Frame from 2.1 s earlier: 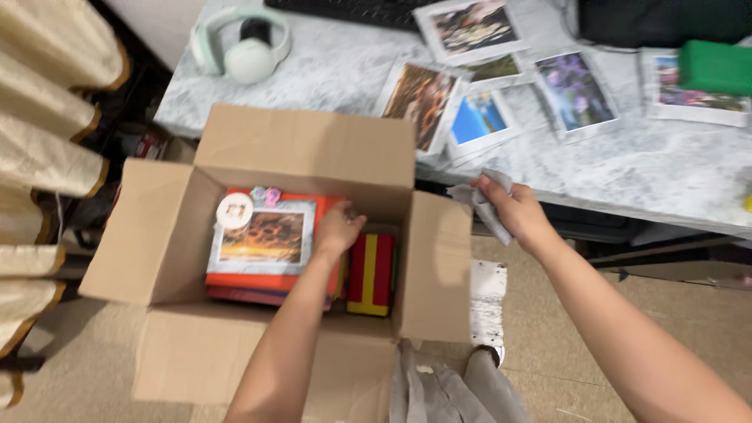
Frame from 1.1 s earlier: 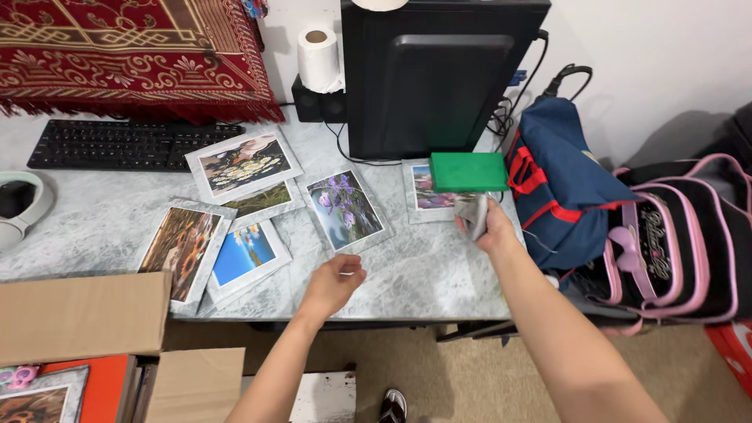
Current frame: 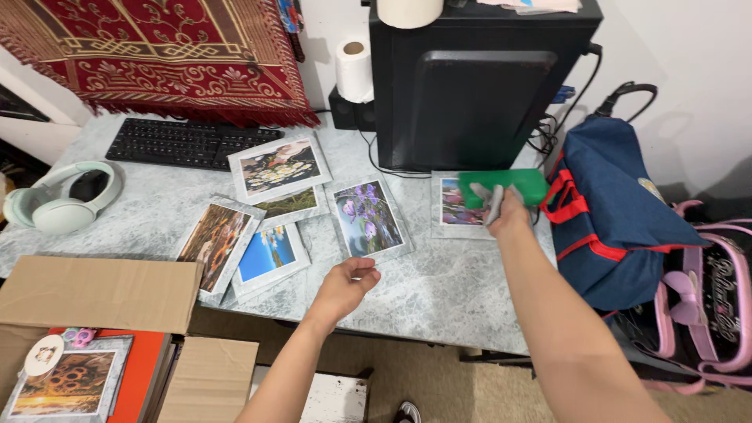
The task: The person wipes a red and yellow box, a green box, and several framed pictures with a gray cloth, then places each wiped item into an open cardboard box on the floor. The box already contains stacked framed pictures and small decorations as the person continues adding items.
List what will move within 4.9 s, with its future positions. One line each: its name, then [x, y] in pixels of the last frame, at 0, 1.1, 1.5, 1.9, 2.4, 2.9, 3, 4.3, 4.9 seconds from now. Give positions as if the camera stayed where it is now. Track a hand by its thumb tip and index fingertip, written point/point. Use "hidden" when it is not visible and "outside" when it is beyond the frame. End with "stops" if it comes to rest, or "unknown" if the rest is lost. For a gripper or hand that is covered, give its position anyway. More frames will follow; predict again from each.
gray cloth: [491, 201] [228, 349] outside outside outside outside outside outside outside
green box: [503, 188] [197, 395] outside outside outside outside outside outside outside
left hand: [376, 275]/[372, 265] [150, 409]/[182, 367] outside outside outside outside outside outside outside
right hand: [506, 185]/[495, 187] [227, 374]/[247, 329] outside/[234, 411] outside outside outside outside outside outside

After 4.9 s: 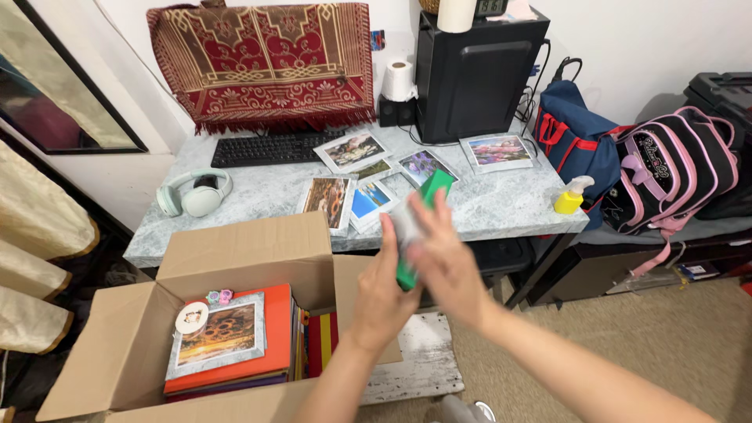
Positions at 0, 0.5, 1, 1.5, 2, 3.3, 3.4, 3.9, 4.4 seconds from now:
gray cloth: [407, 226] [458, 160] [420, 190] [396, 219] [446, 199] [444, 159] [398, 216] [396, 223] [451, 207]
green box: [423, 217] [425, 238] [412, 264] [405, 259] [415, 237] [410, 230] [399, 209] [388, 213] [411, 213]
left hand: [423, 271]/[382, 212] [431, 265]/[389, 218] [433, 260]/[421, 238] [417, 261]/[411, 222] [431, 253]/[409, 218] [413, 238]/[406, 232] [382, 230]/[385, 224] [375, 232]/[377, 223] [418, 246]/[342, 220]
right hand: [417, 240]/[404, 221] [454, 187]/[448, 169] [437, 190]/[434, 178] [417, 236]/[400, 208] [469, 189]/[439, 184] [453, 178]/[458, 153] [410, 242]/[415, 205] [402, 234]/[408, 200] [428, 216]/[431, 205]

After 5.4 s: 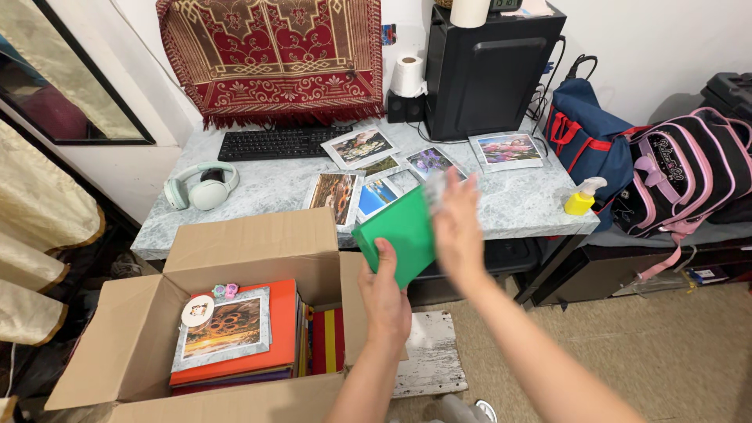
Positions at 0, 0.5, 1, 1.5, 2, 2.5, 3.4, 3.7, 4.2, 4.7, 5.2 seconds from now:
gray cloth: [436, 189] [381, 241] [396, 244] [447, 216] [477, 212] [435, 301] [448, 288] [462, 243] [474, 269] [464, 279] [423, 305]
green box: [401, 235] [402, 225] [411, 232] [403, 238] [413, 235] [457, 233] [433, 222] [429, 233] [439, 255] [429, 265] [393, 240]
left hand: [379, 242]/[392, 234] [362, 241]/[381, 232] [385, 251]/[394, 238] [395, 246]/[384, 234] [405, 231]/[404, 222] [431, 237]/[424, 233] [432, 238]/[422, 237] [417, 252]/[408, 237] [460, 252]/[451, 224] [448, 256]/[437, 230] [379, 218]/[381, 212]
right hand: [434, 211]/[438, 178] [398, 252]/[397, 221] [412, 260]/[393, 229] [451, 205]/[445, 195] [487, 146]/[480, 135] [449, 202]/[428, 200] [442, 197]/[427, 187] [490, 161]/[470, 180] [477, 169]/[472, 191] [460, 190]/[438, 192] [436, 232]/[435, 233]

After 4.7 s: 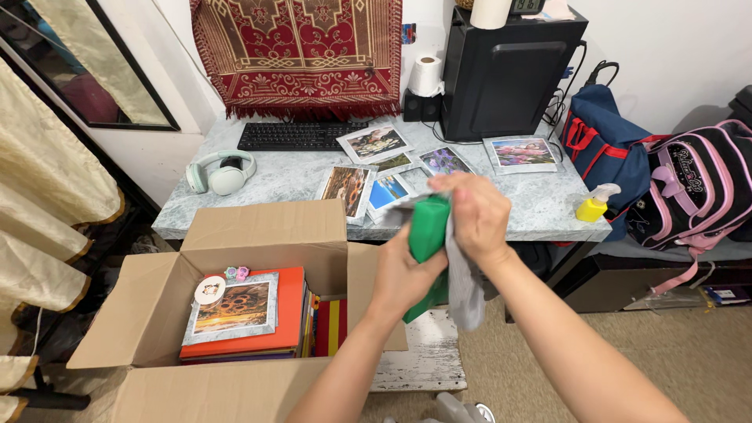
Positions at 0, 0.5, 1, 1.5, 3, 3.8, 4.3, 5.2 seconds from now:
gray cloth: [462, 270] [421, 296] [428, 277] [452, 235] [375, 226] [414, 254] [482, 217] [537, 180]
green box: [428, 253] [396, 229] [391, 220] [400, 251] [298, 268] [326, 314] [325, 300] [325, 300]
left hand: [448, 248]/[440, 223] [383, 207]/[386, 202] [356, 192]/[367, 194] [377, 231]/[390, 230] [290, 280]/[278, 272] [319, 287]/[297, 280] [388, 226]/[372, 210] [473, 182]/[459, 184]
right hand: [464, 183]/[443, 185] [438, 225]/[438, 227] [410, 244]/[430, 214] [469, 177]/[464, 174] [377, 220]/[374, 219] [414, 244]/[410, 244] [487, 206]/[482, 208] [542, 170]/[534, 171]

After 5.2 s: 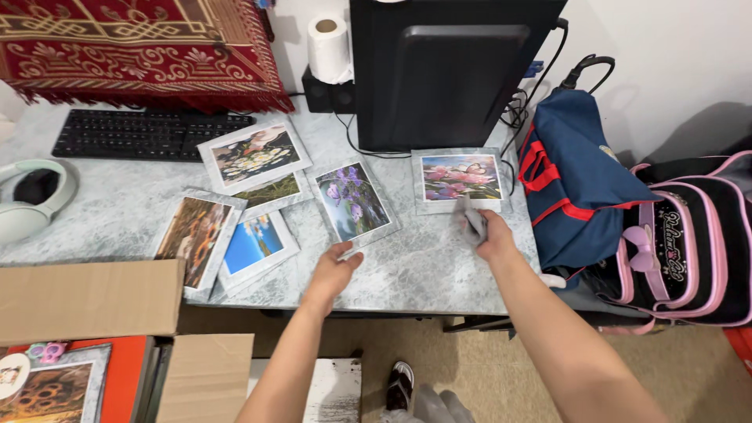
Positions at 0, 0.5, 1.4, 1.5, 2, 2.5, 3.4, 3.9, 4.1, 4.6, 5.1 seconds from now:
gray cloth: [471, 222] [461, 200] [380, 245] [344, 268] outside outside outside outside outside [424, 412] outside
framed picture of pink flowers and butterfly: [458, 180] [461, 174] [321, 292] [291, 318] outside outside outside outside outside outside outside
left hand: [360, 256]/[349, 246] [371, 240]/[360, 232] [269, 293]/[318, 277] [244, 314]/[290, 293] outside/[209, 385] outside outside outside outside outside/[179, 413] outside/[263, 414]
right hand: [479, 209]/[469, 208] [475, 183]/[468, 186] [385, 258]/[393, 229] [335, 300]/[348, 264] outside outside outside outside outside [441, 394]/[414, 375] outside

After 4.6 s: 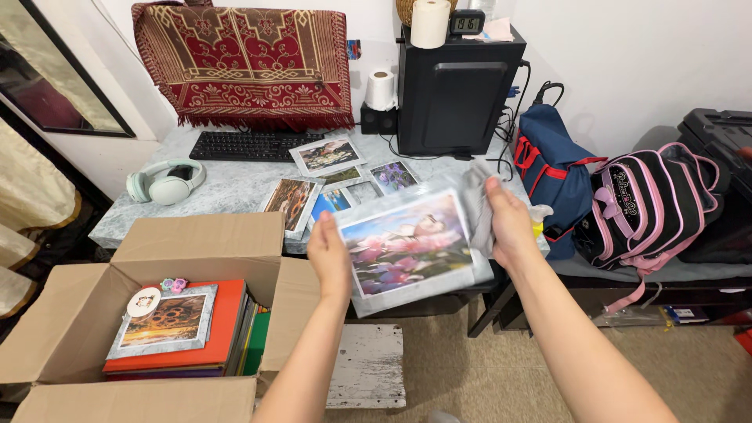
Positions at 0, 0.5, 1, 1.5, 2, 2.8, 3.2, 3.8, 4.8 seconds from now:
gray cloth: [477, 209] [451, 226] [449, 258] [439, 270] [445, 224] [439, 192] [408, 220] [444, 164] [464, 241]
framed picture of pink flowers and butterfly: [407, 246] [400, 256] [364, 251] [361, 264] [416, 273] [419, 244] [421, 242] [421, 241] [404, 229]
left hand: [326, 216]/[340, 227] [406, 198]/[401, 192] [368, 175]/[365, 178] [367, 199]/[365, 202] [408, 232]/[415, 232] [393, 208]/[404, 209] [383, 210]/[398, 211] [381, 210]/[398, 222] [354, 204]/[344, 197]
right hand: [485, 188]/[470, 193] [443, 225]/[456, 228] [422, 241]/[431, 247] [410, 255]/[415, 259] [434, 211]/[435, 212] [430, 208]/[442, 180] [414, 220]/[421, 189] [439, 178]/[447, 163] [445, 226]/[449, 236]

